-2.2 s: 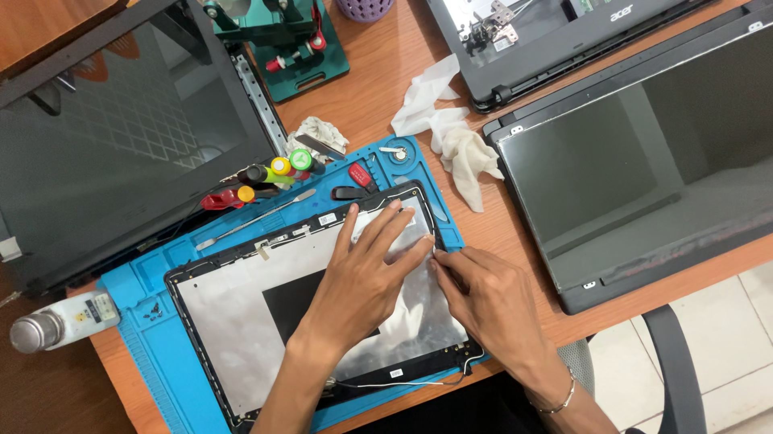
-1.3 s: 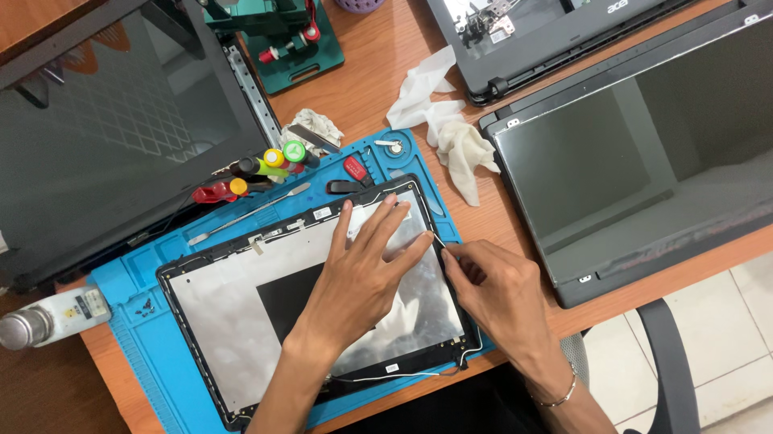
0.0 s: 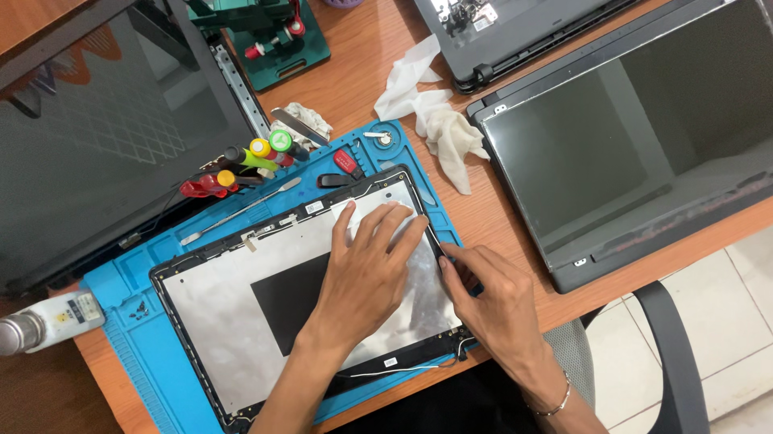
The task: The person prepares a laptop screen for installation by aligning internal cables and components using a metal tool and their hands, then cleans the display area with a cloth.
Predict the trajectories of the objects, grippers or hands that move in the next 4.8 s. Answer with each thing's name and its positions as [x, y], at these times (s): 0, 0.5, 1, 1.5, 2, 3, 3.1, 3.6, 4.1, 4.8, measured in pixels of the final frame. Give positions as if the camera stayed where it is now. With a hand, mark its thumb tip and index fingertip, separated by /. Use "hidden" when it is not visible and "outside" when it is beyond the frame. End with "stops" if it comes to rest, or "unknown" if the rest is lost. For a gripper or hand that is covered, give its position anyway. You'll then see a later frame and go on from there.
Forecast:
left hand: [400, 262]/[420, 219] [393, 264]/[428, 230] [400, 275]/[434, 241] [398, 275]/[433, 242] [391, 275]/[428, 244] [411, 288]/[433, 251] [413, 289]/[433, 251] [411, 288]/[433, 256] [411, 287]/[433, 255] [419, 294]/[444, 265]
right hand: [443, 264]/[443, 244] [444, 267]/[445, 247] [446, 273]/[446, 254] [439, 276]/[441, 257] [441, 275]/[442, 256] [453, 286]/[453, 267] [451, 288]/[452, 267] [446, 298]/[444, 273] [455, 286]/[454, 267] [456, 307]/[456, 283]

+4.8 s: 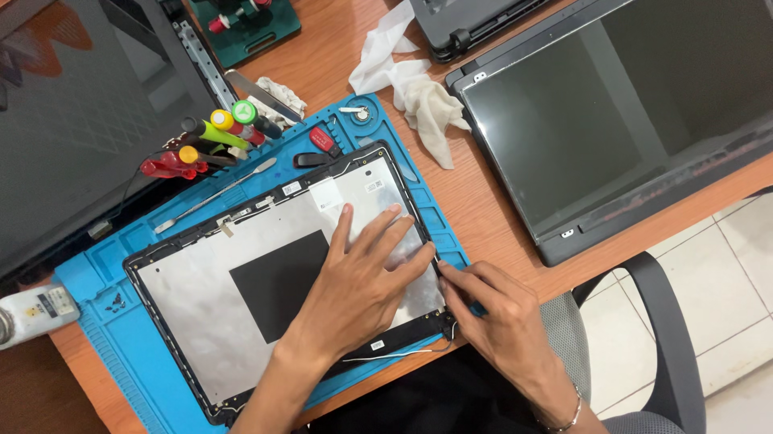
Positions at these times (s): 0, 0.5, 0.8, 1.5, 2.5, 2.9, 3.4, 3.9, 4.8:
thin white antenna cable: [453, 327] [449, 330] [447, 331] [462, 325] [462, 327] [465, 332] [458, 356] [454, 358] [467, 356]
left hand: [405, 277]/[429, 245] [405, 284]/[432, 250] [403, 283]/[432, 252] [400, 285]/[436, 257] [404, 300]/[436, 269] [414, 295]/[448, 273] [424, 313]/[448, 282] [429, 311]/[448, 281] [429, 308]/[451, 284]
right hand: [444, 288]/[443, 264] [440, 294]/[437, 270] [440, 296]/[435, 270] [454, 288]/[456, 274] [459, 294]/[458, 278] [460, 301]/[460, 285] [462, 317]/[460, 296] [455, 319]/[455, 301] [467, 315]/[466, 299]

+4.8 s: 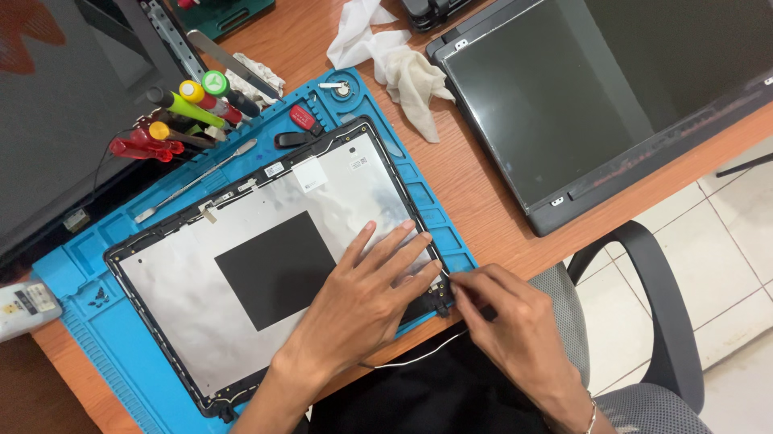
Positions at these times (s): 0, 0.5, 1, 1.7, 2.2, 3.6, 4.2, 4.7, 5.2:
laptop lid with silver foil lining: [278, 271] [278, 271] [278, 271] [278, 271] [278, 271] [253, 275] [256, 260] [256, 252] [241, 256]
thin white antenna cable: [457, 335] [465, 335] [461, 336] [467, 332] [458, 333] [441, 314] [444, 303] [438, 295] [438, 295]
left hand: [416, 287]/[437, 263] [413, 292]/[438, 266] [410, 291]/[436, 268] [415, 295]/[438, 268] [413, 296]/[435, 268] [152, 343]/[129, 334] [162, 332]/[147, 322] [163, 332]/[143, 325] [435, 317]/[397, 305]
right hand: [455, 294]/[454, 278] [458, 291]/[456, 278] [453, 298]/[451, 283] [459, 297]/[458, 286] [456, 308]/[450, 284] [444, 284]/[457, 279] [444, 272]/[432, 216] [444, 252]/[424, 207] [440, 251]/[415, 201]

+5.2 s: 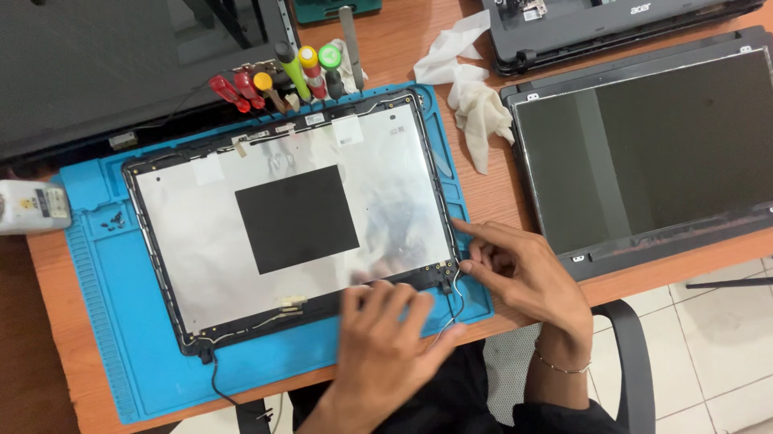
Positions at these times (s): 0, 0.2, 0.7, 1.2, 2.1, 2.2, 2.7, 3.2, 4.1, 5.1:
thin white antenna cable: [459, 301] [455, 291] [454, 287] [449, 277] [445, 277] [445, 277] [443, 265] [437, 267] [361, 251] [366, 236]
left hand: [453, 327]/[422, 307] [466, 319]/[443, 313] [453, 310]/[444, 294] [448, 295]/[439, 285] [437, 295]/[436, 281] [439, 295]/[438, 280] [436, 284]/[444, 271] [417, 281]/[427, 266] [434, 268]/[437, 263] [432, 274]/[436, 266]
right hand: [466, 269]/[455, 219] [466, 270]/[455, 219] [466, 270]/[457, 221] [465, 275]/[454, 220] [466, 273]/[456, 220] [464, 273]/[458, 221] [463, 273]/[459, 253] stops

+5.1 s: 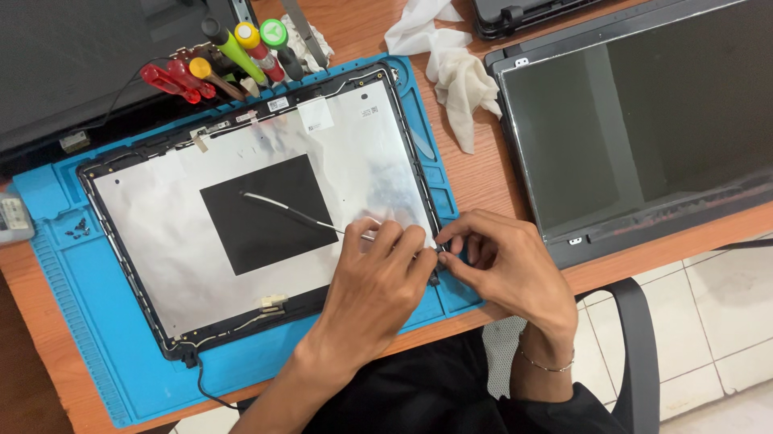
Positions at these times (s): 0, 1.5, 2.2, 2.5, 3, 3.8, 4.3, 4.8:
thin white antenna cable: [341, 230] [343, 219] [340, 227] [340, 248] [342, 246] [331, 230] [347, 205] [334, 214]
left hand: [414, 269]/[418, 259] [416, 260]/[417, 251] [412, 265]/[412, 261] [417, 273]/[411, 274] [414, 280]/[407, 285] [424, 258]/[415, 256] [418, 254]/[437, 225] [416, 259]/[414, 252]

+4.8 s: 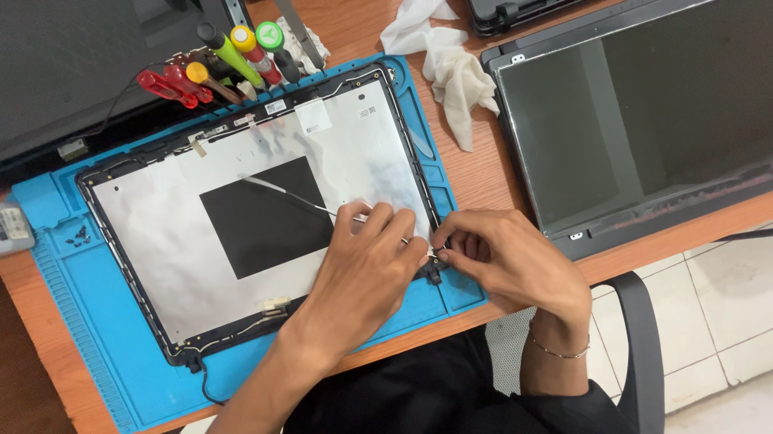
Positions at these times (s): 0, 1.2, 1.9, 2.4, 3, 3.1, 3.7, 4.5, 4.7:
thin white antenna cable: [333, 215] [348, 226] [350, 230] [345, 229] [348, 230] [351, 229] [339, 227] [339, 219] [329, 215]
left hand: [417, 257]/[414, 251] [423, 265]/[416, 263] [418, 267]/[408, 272] [415, 269]/[406, 273] [419, 271]/[413, 267] [417, 270]/[412, 268] [408, 261]/[415, 250] [417, 254]/[420, 246] [407, 254]/[409, 247]

